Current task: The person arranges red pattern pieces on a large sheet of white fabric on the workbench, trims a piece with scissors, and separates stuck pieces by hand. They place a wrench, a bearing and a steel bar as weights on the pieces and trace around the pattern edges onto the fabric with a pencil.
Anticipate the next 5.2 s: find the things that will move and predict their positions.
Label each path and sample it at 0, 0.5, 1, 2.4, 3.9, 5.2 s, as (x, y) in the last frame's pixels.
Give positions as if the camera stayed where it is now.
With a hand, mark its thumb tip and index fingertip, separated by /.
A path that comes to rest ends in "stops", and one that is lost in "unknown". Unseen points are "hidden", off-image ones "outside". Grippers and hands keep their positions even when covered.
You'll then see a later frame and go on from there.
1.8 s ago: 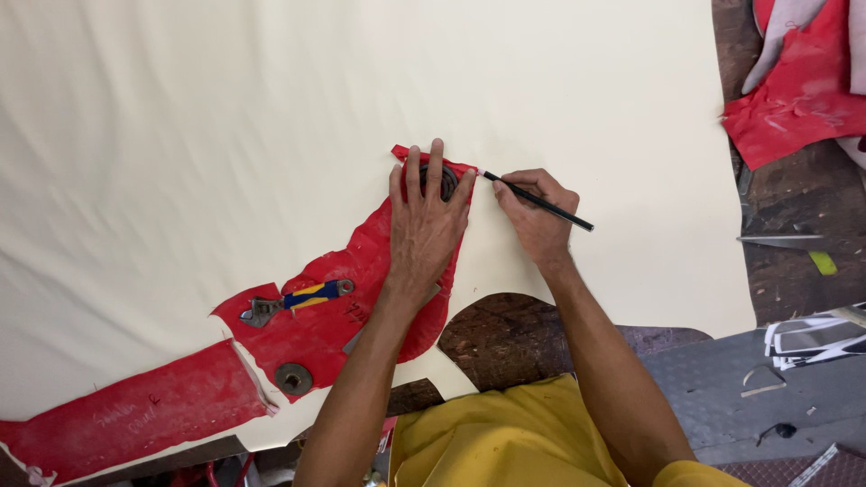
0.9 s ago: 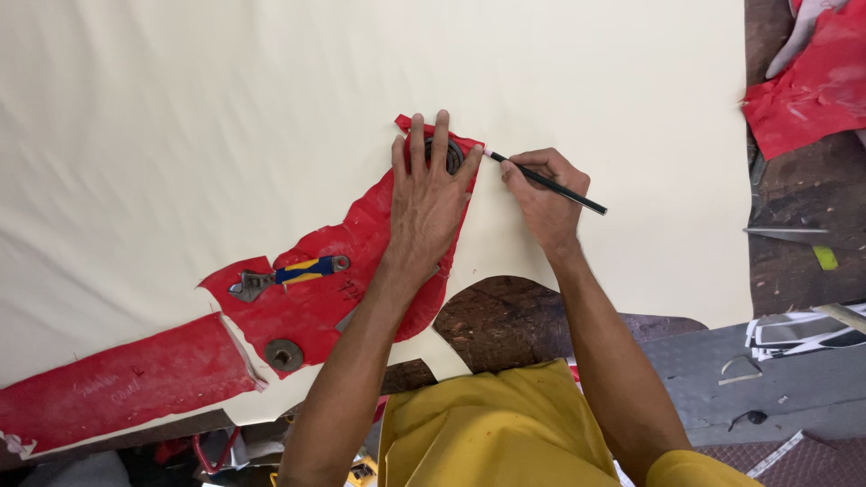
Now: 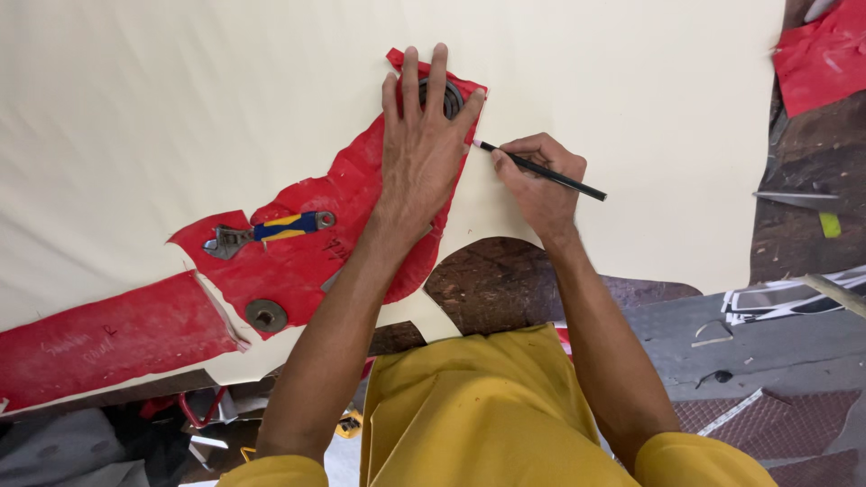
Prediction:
black pencil: (540, 170) (535, 181) (527, 203) (519, 221) (516, 235) (498, 275)
left hand: (460, 132)/(481, 90) (458, 131)/(479, 89) (463, 137)/(479, 88) (434, 207)/(446, 184) (427, 261)/(437, 225) (423, 263)/(437, 237)
right hand: (500, 152)/(507, 148) (495, 166)/(501, 162) (486, 189)/(493, 185) (481, 205)/(488, 201) (478, 219)/(484, 214) (461, 262)/(469, 257)

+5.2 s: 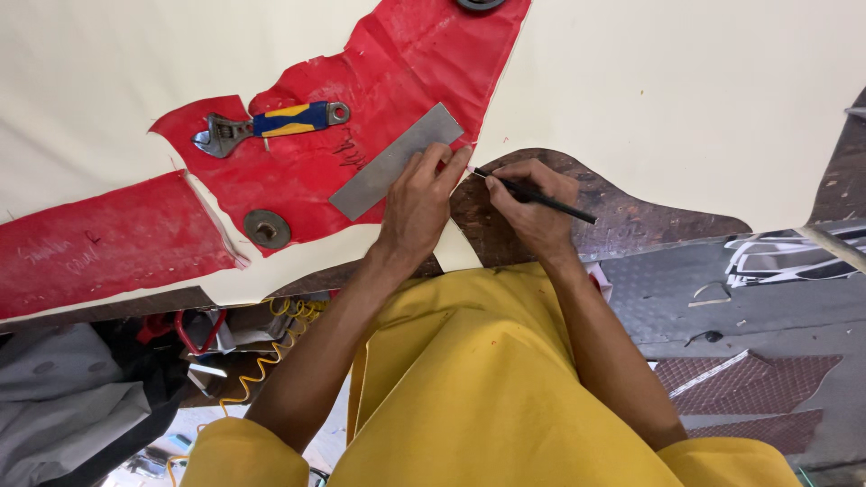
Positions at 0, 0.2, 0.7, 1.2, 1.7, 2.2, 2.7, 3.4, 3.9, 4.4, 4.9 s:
black pencil: (532, 195) (526, 203) (518, 213) (566, 209) (612, 158) (613, 103) outside outside outside outside outside
left hand: (447, 178)/(466, 146) (439, 184)/(466, 146) (437, 185)/(462, 149) (449, 207)/(459, 166) (505, 204)/(466, 162) (502, 191)/(454, 166) (510, 7)/outside outside outside stops
right hand: (490, 178)/(500, 173) (486, 185)/(498, 180) (478, 200)/(489, 195) (527, 198)/(534, 191) (562, 154)/(568, 143) (560, 121)/(563, 108) outside outside outside outside outside

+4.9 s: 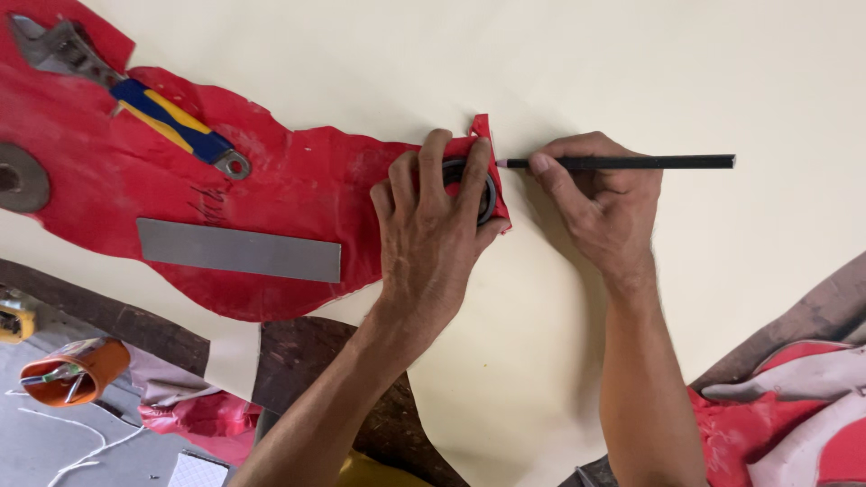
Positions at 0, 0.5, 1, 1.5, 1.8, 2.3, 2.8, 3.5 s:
black pencil: (616, 162) (617, 189) (634, 216) (666, 202) (659, 203) (657, 185) (493, 11) outside
left hand: (503, 232)/(481, 146) (500, 222)/(477, 138) (505, 232)/(479, 144) (508, 227)/(484, 145) (512, 227)/(482, 144) (392, 222)/(367, 162) (127, 65)/(48, 7) (145, 64)/outside
right hand: (540, 157)/(544, 159) (544, 188)/(549, 193) (566, 219)/(569, 217) (607, 189)/(604, 194) (602, 185)/(604, 183) (637, 181)/(631, 179) (440, 35)/(441, 34) outside

